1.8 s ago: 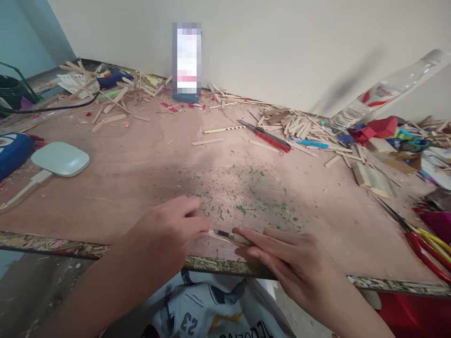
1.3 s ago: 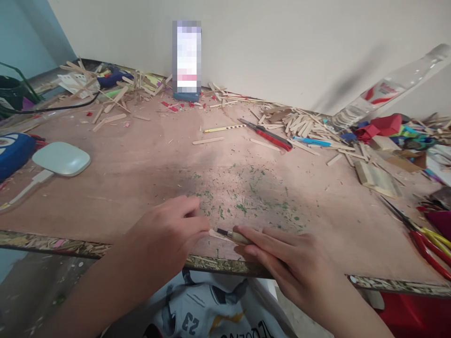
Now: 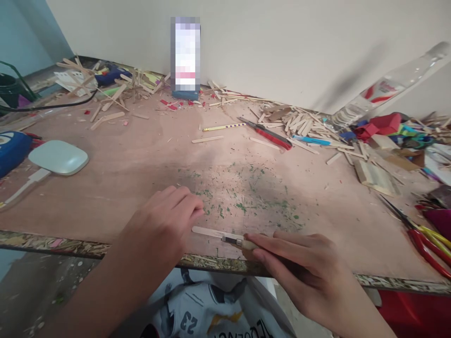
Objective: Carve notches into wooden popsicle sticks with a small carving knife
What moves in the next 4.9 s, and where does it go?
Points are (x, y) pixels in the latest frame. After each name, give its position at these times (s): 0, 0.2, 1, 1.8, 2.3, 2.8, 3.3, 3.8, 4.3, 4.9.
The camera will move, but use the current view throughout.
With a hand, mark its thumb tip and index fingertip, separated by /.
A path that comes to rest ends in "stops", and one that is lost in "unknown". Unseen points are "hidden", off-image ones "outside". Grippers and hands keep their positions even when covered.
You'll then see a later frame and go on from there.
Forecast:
small wooden-handled carving knife: (247, 245) (247, 244) (249, 245) (251, 243) (259, 228) (260, 227) (251, 233) (241, 232) (239, 229) (235, 230)
wooden popsicle stick: (215, 234) (216, 234) (236, 236) (219, 234) (241, 241) (216, 228) (215, 231) (212, 228) stops
left hand: (195, 208)/(201, 217) (202, 218)/(209, 223) (216, 234)/(206, 248) (173, 226)/(190, 235) (213, 264)/(235, 268) (201, 212)/(211, 221) (179, 216)/(199, 229) (179, 221)/(205, 233) (176, 219)/(204, 229) (179, 223)/(205, 234)
right hand: (258, 251)/(240, 239) (258, 251)/(240, 239) (258, 250)/(243, 248) (260, 249)/(242, 238) (273, 237)/(258, 224) (272, 235)/(259, 225) (265, 241)/(248, 228) (254, 238)/(236, 226) (257, 233)/(237, 223) (252, 235)/(232, 227)

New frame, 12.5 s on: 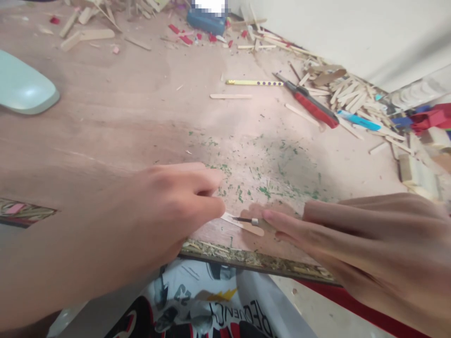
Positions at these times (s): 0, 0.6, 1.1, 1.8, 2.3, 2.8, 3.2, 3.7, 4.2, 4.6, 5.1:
small wooden-handled carving knife: (261, 223) (252, 222) (242, 221) (253, 227) (273, 232) (272, 223) (266, 221) (265, 226) (265, 228) (263, 226) (262, 225)
wooden popsicle stick: hidden (232, 220) (233, 222) (234, 224) (240, 207) (239, 186) (232, 190) (233, 193) (232, 194) (232, 196) (234, 197)

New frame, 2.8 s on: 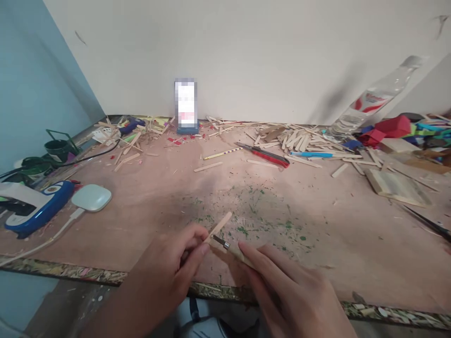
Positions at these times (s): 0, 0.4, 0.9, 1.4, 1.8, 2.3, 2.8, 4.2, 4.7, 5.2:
small wooden-handled carving knife: (235, 252) (234, 252) (235, 257) (235, 259) (235, 258) (234, 257) (234, 256) (229, 251) (242, 262) (247, 268)
wooden popsicle stick: (216, 229) (213, 233) (215, 235) (214, 237) (214, 238) (215, 239) (214, 238) (211, 235) (225, 240) (225, 248)
left hand: (206, 242)/(208, 253) (206, 245)/(210, 250) (206, 244)/(208, 250) (205, 243)/(205, 253) (204, 241)/(205, 251) (204, 241)/(207, 252) (201, 240)/(206, 250) (202, 244)/(207, 251) (197, 262)/(213, 252) (187, 286)/(211, 262)

